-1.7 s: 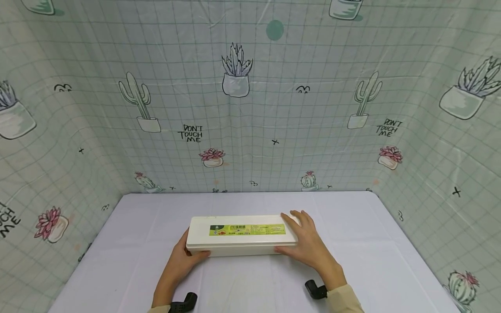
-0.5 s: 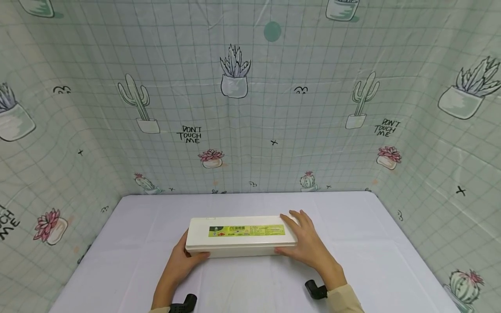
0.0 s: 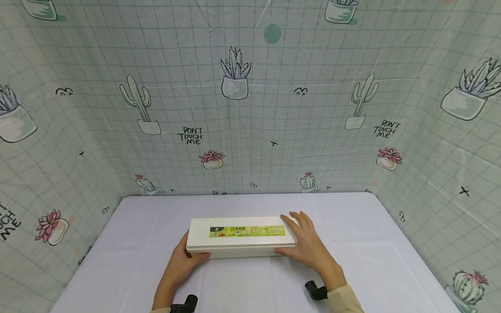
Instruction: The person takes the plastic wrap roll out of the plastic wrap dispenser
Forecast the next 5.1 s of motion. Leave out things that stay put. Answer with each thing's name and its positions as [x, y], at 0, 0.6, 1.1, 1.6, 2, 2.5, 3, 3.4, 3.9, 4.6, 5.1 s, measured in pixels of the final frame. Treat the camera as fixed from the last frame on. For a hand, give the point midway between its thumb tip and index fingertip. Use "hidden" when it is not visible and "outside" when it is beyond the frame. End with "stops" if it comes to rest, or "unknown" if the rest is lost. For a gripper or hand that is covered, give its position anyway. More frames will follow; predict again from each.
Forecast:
white dispenser lid with green label: [247, 231] [247, 231] [247, 232] [247, 232] [247, 230] [248, 226] [256, 220] [265, 214] [285, 203] [318, 198] [330, 199]
right hand: [279, 231] [279, 231] [279, 232] [279, 232] [279, 231] [281, 227] [289, 224] [298, 221] [317, 215] [348, 212] [360, 216]

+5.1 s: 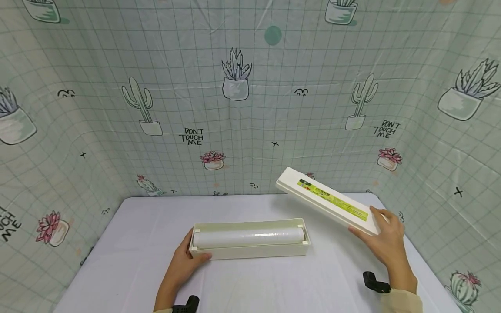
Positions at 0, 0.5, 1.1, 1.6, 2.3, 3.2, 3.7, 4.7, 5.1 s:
white dispenser lid with green label: [331, 199] [342, 202] [352, 206] [359, 210] [366, 218] [367, 222] stops
right hand: [361, 216] [370, 220] [380, 224] [387, 228] [394, 235] [396, 240] [396, 238] [382, 220] [377, 215]

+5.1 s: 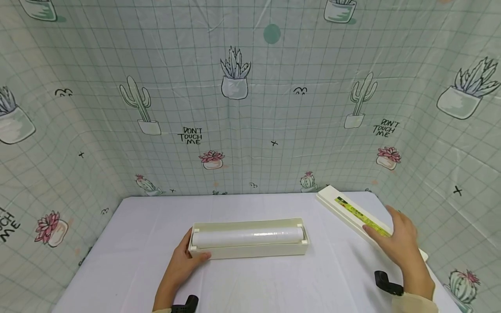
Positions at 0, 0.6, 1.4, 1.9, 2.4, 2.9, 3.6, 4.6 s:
right hand: [376, 214] [359, 208] [315, 213] [298, 213] [290, 217] [284, 221] [277, 225] [274, 232]

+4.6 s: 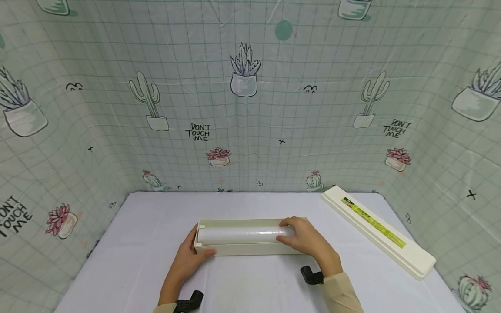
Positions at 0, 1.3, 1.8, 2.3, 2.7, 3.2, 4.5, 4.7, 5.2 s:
plastic wrap roll: [253, 235] [253, 235] [253, 234] [254, 233] [254, 229] [255, 228] [261, 221] [264, 219] [269, 216]
right hand: [279, 231] [277, 231] [278, 231] [280, 229] [282, 227] [282, 226] [290, 221] [292, 220] [298, 217]

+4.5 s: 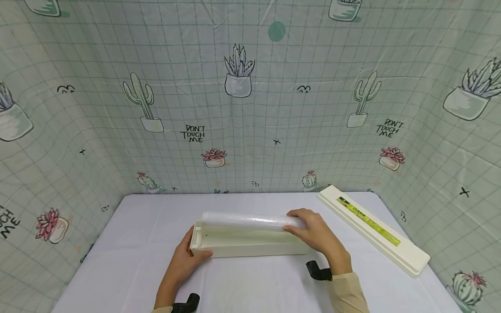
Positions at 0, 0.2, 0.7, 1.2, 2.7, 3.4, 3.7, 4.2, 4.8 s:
plastic wrap roll: [258, 222] [260, 220] [265, 216] [272, 213] [288, 209] [293, 208] [296, 208] [299, 207] [301, 206]
right hand: [286, 221] [288, 220] [294, 217] [300, 215] [315, 214] [319, 214] [322, 213] [325, 213] [327, 213]

